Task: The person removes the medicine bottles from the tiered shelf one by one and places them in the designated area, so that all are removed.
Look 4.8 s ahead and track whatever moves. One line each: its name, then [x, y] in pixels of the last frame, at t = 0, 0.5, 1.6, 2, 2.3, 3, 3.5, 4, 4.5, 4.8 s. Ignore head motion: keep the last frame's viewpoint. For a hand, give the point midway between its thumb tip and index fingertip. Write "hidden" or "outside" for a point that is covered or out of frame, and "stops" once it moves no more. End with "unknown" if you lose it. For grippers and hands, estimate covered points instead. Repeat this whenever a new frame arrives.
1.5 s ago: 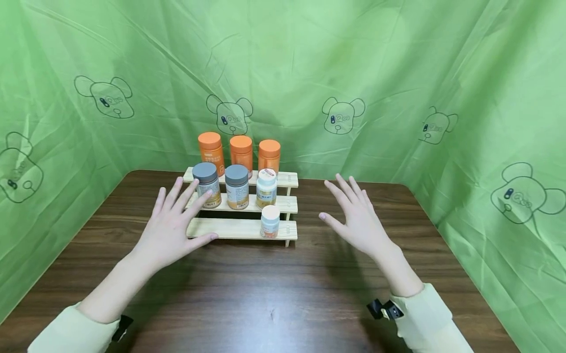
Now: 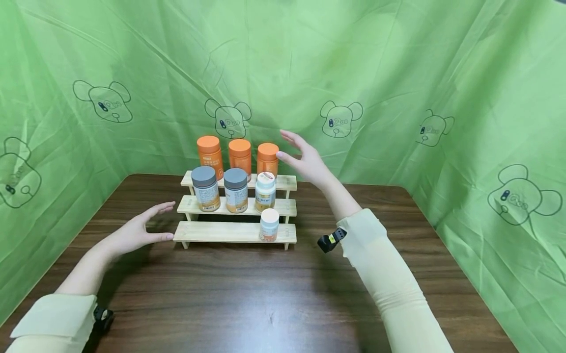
small orange medicine bottle: [267, 161] [267, 161] [278, 160] [295, 162] [310, 163] [330, 174] [331, 185] [322, 189] [318, 190] [317, 189]
left hand: [170, 220] [172, 229] [176, 232] stops
right hand: [276, 140] [268, 146] [275, 144] [294, 146] [310, 147] [332, 163] [331, 174] [324, 178] stops

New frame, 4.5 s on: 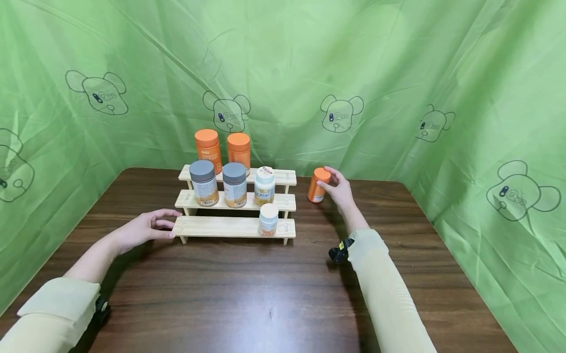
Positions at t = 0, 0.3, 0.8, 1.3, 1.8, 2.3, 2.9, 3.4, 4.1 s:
right hand: [320, 174] [323, 173] [323, 163] [312, 149] [294, 134] [260, 129] [241, 131] [233, 139] [242, 128]

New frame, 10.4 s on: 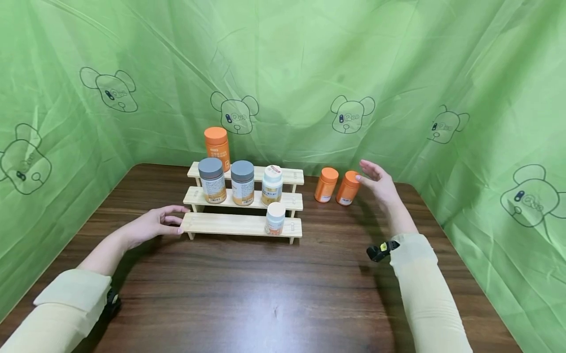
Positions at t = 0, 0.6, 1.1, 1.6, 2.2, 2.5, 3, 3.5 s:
right hand: [359, 168] [359, 156] [352, 142] [334, 135] [302, 125] [288, 121] [262, 116] [241, 115]

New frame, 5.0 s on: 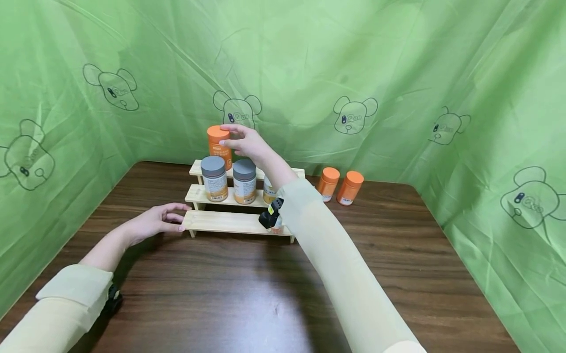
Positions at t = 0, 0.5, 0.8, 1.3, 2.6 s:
large orange medicine bottle: [219, 147] [220, 147] [221, 148] [221, 147] [236, 135]
right hand: [216, 133] [217, 135] [218, 134] [218, 134] [233, 118]

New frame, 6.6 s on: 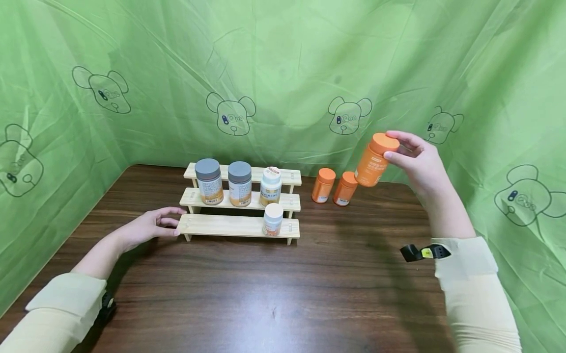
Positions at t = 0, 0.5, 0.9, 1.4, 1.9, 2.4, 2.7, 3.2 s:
large orange medicine bottle: [376, 160] [392, 166] [389, 173] [382, 182] [377, 188] [370, 192] stops
right hand: [388, 144] [406, 152] [401, 162] [393, 172] [386, 178] [377, 182] stops

